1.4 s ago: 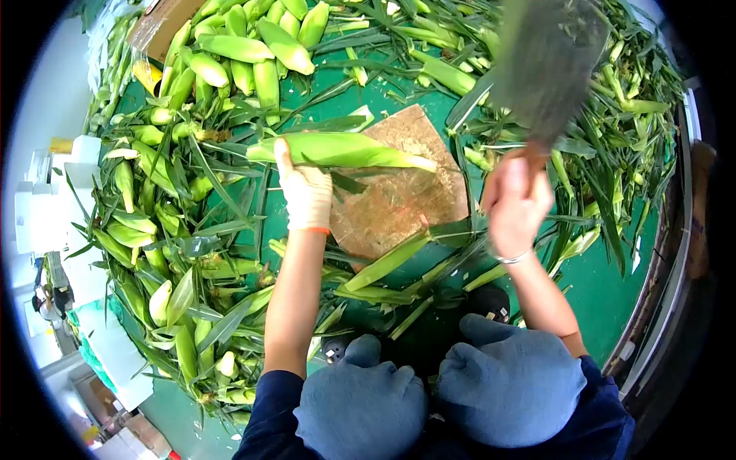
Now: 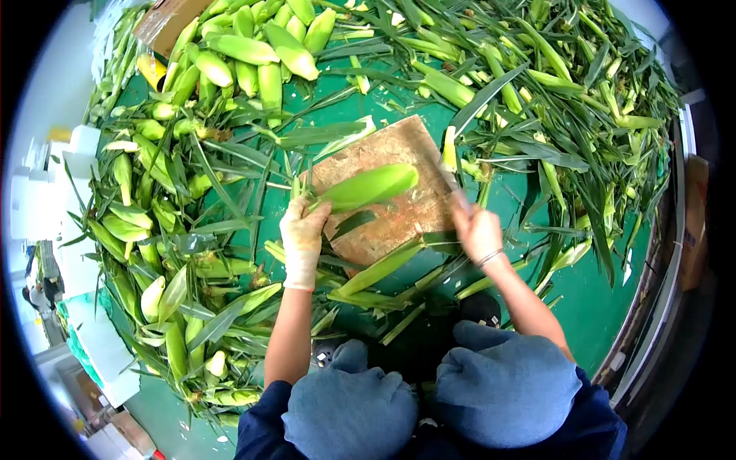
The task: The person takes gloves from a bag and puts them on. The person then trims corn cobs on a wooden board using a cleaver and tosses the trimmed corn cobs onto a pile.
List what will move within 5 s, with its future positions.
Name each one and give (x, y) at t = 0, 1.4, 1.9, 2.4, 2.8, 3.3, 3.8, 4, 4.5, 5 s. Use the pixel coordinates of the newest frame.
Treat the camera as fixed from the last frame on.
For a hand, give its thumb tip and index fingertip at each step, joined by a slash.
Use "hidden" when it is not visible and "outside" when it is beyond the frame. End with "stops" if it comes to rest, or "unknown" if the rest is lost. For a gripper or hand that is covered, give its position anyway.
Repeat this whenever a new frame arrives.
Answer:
cleaver: (443, 170) (490, 171) (457, 189) (457, 78) (512, 95) (431, 170) (384, 143) (456, 168) (515, 170) (508, 175)
green corn cob: hidden (150, 302) (337, 167) (365, 164) (345, 196) (382, 189) (353, 229) (315, 184) (168, 94) hidden
left hand: (325, 209)/(318, 200) (146, 296)/(138, 282) (305, 192)/(312, 151) (318, 193)/(309, 174) (384, 249)/(376, 240) (371, 211)/(356, 194) (356, 246)/(361, 229) (328, 209)/(323, 180) (169, 108)/(166, 106) (138, 218)/(144, 217)
right hand: (467, 202)/(476, 212) (496, 236)/(510, 219) (476, 249)/(480, 248) (451, 169)/(457, 164) (491, 153)/(497, 156) (456, 213)/(463, 211) (419, 208)/(424, 200) (468, 216)/(472, 219) (520, 218)/(524, 210) (514, 233)/(517, 224)

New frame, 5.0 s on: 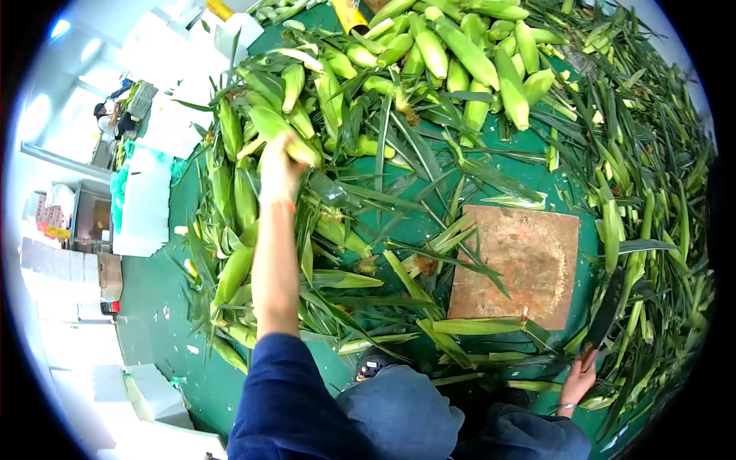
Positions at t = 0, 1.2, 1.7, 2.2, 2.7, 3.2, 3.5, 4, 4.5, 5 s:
cleaver: (605, 310) (541, 259) (579, 273) (582, 267) (576, 269) (570, 286) (542, 304) (563, 319) (587, 267) (540, 278)
green corn cob: (282, 135) (499, 247) (520, 261) (111, 36) hidden hidden hidden hidden hidden hidden
green corn cob: hidden (273, 79) (273, 79) (273, 79) (275, 88) (319, 136) (350, 141) (500, 231) (519, 297) (513, 283)
left hand: (292, 137)/(297, 139) (499, 262)/(506, 236) (523, 299)/(533, 244) (129, 41)/(116, 51) (297, 110)/(298, 119) (340, 148)/(352, 143) (355, 135)/(370, 140) (484, 214)/(491, 210) (504, 303)/(503, 277) (487, 300)/(486, 257)
right hand: (579, 359)/(585, 352) (544, 300)/(547, 305) (569, 311)/(573, 317) (569, 311)/(570, 311) (565, 318)/(567, 330) (559, 335)/(562, 344) (540, 358)/(547, 366) (543, 372)/(551, 384) (574, 297)/(578, 307) (542, 324)/(546, 326)

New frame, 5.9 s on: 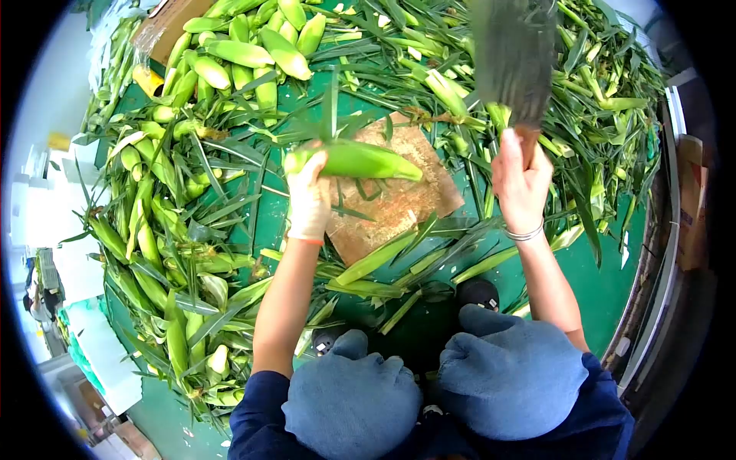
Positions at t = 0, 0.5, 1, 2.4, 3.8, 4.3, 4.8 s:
cleaver: (514, 58) (445, 172) (412, 186) (400, 203) (518, 56) (415, 170) (423, 172)
green corn cob: (351, 160) (362, 192) (346, 191) hidden hidden hidden hidden
green corn cob: (158, 161) (158, 161) (158, 161) (308, 165) (334, 177) (323, 141) hidden
left hand: (319, 158)/(321, 147) (342, 198)/(326, 181) (312, 204)/(310, 191) (308, 208)/(285, 196) (305, 175)/(303, 166) (294, 144)/(296, 138) (172, 152)/(175, 152)
right hand: (499, 141)/(497, 167) (483, 190)/(486, 195) (442, 217)/(444, 218) (444, 240)/(455, 232) (490, 132)/(486, 161) (428, 212)/(436, 222) (439, 212)/(451, 226)

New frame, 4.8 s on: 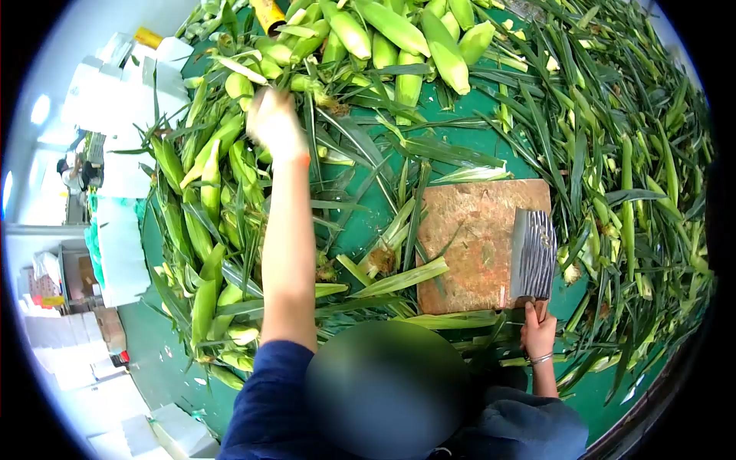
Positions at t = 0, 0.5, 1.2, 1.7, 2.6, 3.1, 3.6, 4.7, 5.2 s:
cleaver: (534, 255) (541, 262) (489, 262) (605, 186) (514, 229) (651, 236) (559, 251) (507, 239) (507, 239)
green corn cob: (293, 176) (297, 193) (456, 261) (467, 247) (458, 235) (425, 234) (442, 243) (496, 266) (507, 281)
left hand: (277, 111)/(281, 110) (306, 173)/(301, 168) (429, 266)/(431, 257) (479, 265)/(481, 240) (461, 242)/(456, 231) (370, 193)/(390, 193) (401, 205)/(420, 207) (509, 275)/(511, 259) (485, 227)/(501, 225)
right hand: (528, 302)/(530, 320) (535, 313)/(538, 317) (515, 309)/(533, 308) (568, 283)/(571, 293) (509, 278)/(509, 278) (638, 272)/(638, 285) (563, 287)/(571, 285) (513, 280)/(506, 297) (515, 349)/(511, 346)

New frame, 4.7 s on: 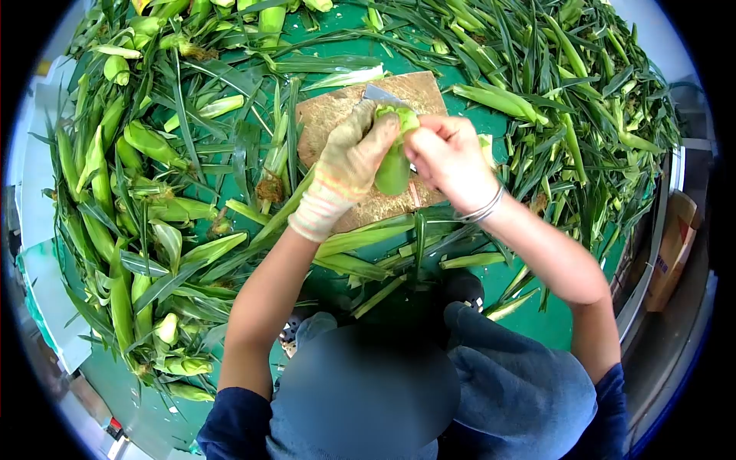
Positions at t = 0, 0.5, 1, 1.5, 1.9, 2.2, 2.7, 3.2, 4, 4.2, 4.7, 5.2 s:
cleaver: (385, 98) (385, 98) (385, 98) (401, 128) (405, 129) (402, 184) (423, 135) (419, 115) (407, 125) (409, 115) (499, 142) (428, 112)
green corn cob: (392, 152) (410, 162) (388, 147) outside stops
green corn cob: (116, 69) (116, 69) (116, 69) (116, 69) (114, 67) (331, 137) (354, 165) (366, 142) (349, 128) (388, 142) (459, 106) (393, 136)
left hand: (402, 137)/(399, 121) (349, 77)/(372, 81) (382, 68)/(394, 71) outside (134, 65)/(144, 71) (316, 197)/(301, 190) (329, 212)/(306, 181) (364, 152)/(356, 113) (326, 133)/(320, 117) (372, 148)/(356, 123) (438, 118)/(438, 97) (369, 177)/(366, 165)
right hand: (406, 133)/(406, 157) (443, 216)/(437, 215) (399, 89)/(395, 102) (448, 199)/(455, 174) (453, 203)/(455, 187) (436, 247)/(452, 243) (448, 188)/(458, 192) (437, 166)/(441, 173) (418, 178)/(420, 178) (442, 170)/(450, 179) (496, 193)/(496, 209) (458, 166)/(460, 165)

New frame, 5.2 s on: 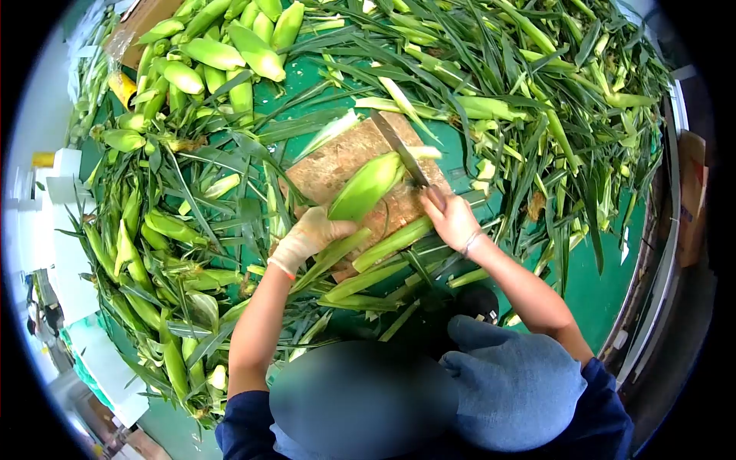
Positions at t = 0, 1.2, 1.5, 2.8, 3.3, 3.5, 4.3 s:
cleaver: (399, 149) (347, 102) (349, 118) (363, 113) (360, 114) (353, 115) (430, 245)
bunch of leafy corn cobs: (155, 155) (148, 143) (154, 145) (166, 178) (178, 250) (188, 246) (203, 299)
left hand: (353, 230)/(352, 216) (139, 110)/(132, 110) (150, 120)/(151, 126) (160, 127)/(162, 127) (200, 247)/(207, 235) (207, 244)/(210, 235) (246, 223)/(246, 214)
right hand: (435, 197)/(440, 192) (370, 150)/(378, 139) (375, 156)/(381, 142) (387, 156)/(391, 143) (387, 158)/(394, 144) (381, 157)/(390, 145) (472, 266)/(486, 263)

